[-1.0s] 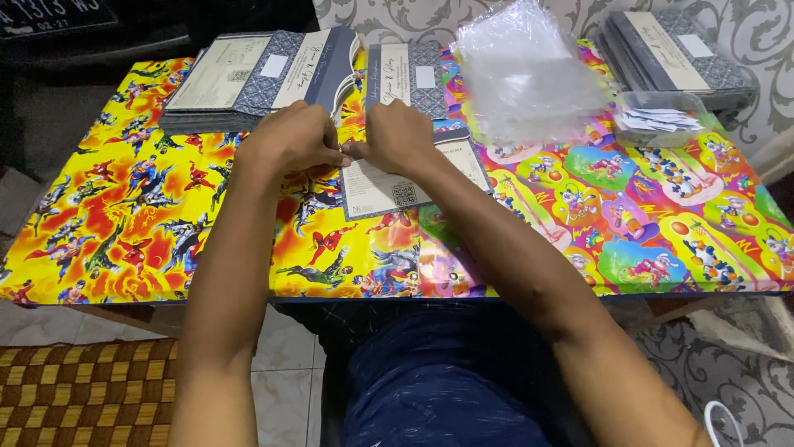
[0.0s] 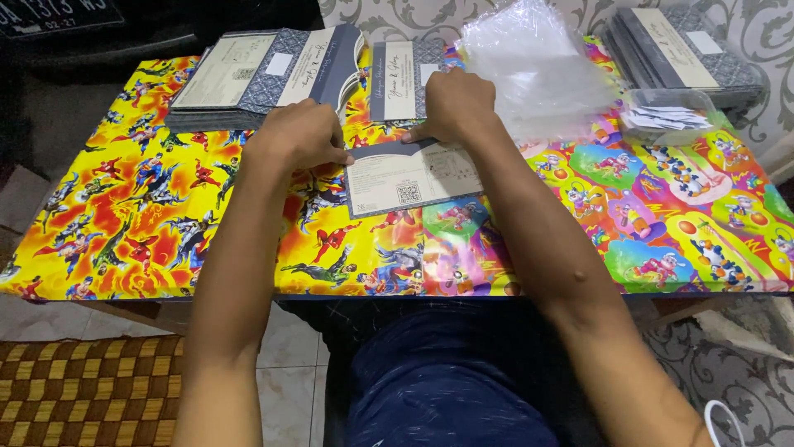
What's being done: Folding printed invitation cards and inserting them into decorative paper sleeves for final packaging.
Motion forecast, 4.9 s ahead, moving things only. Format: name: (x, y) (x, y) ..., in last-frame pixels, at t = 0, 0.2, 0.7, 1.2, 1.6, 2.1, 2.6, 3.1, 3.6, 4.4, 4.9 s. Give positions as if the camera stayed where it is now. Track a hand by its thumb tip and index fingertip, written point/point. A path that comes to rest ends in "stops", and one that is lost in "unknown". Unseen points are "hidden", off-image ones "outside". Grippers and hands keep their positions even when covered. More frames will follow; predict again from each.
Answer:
grey and cream folded invitation card: (416, 175) (416, 174) (417, 173) (419, 171) (416, 171) (409, 138) (399, 89) (405, 131) (384, 153) stops
left hand: (351, 161)/(336, 155) (351, 161)/(335, 157) (351, 161)/(331, 166) (354, 153)/(340, 140) (367, 154)/(358, 147) (367, 113)/(353, 103) (355, 94)/(344, 95) (394, 174)/(371, 163) (375, 171)/(373, 134) (368, 192)/(364, 148) (368, 193)/(364, 150)
right hand: (398, 140)/(436, 105) (419, 139)/(458, 107) (459, 128)/(498, 100) (439, 125)/(449, 116) (430, 144)/(432, 131) (433, 106)/(442, 94) (447, 85)/(453, 84) (443, 129)/(447, 122) (427, 160)/(436, 151) (372, 207)/(394, 197) (371, 209)/(400, 193)

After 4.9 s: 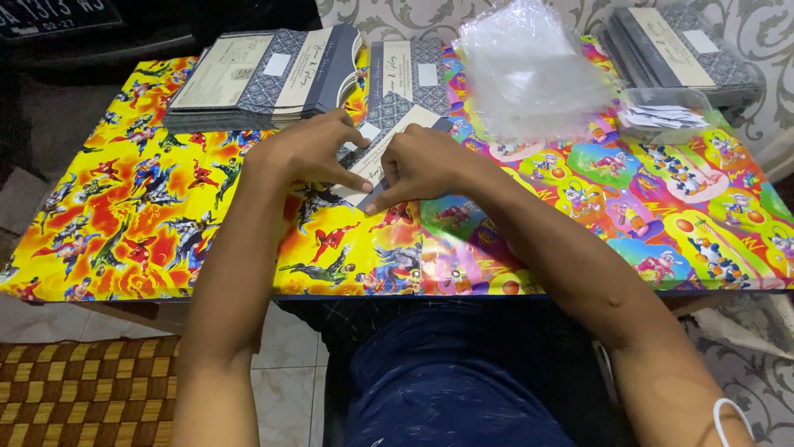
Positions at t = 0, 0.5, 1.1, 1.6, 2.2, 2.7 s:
grey and cream folded invitation card: (381, 149) (381, 149) (382, 149) (382, 150) (381, 151) (372, 172)
left hand: (366, 192)/(362, 149) (369, 193)/(362, 150) (367, 193)/(365, 144) (366, 192)/(366, 143) (367, 193)/(366, 143) (357, 204)/(375, 159)
right hand: (368, 208)/(397, 192) (392, 185)/(416, 168) (436, 130)/(480, 121) (447, 120)/(485, 117) (455, 124)/(462, 122) (384, 175)/(382, 168)

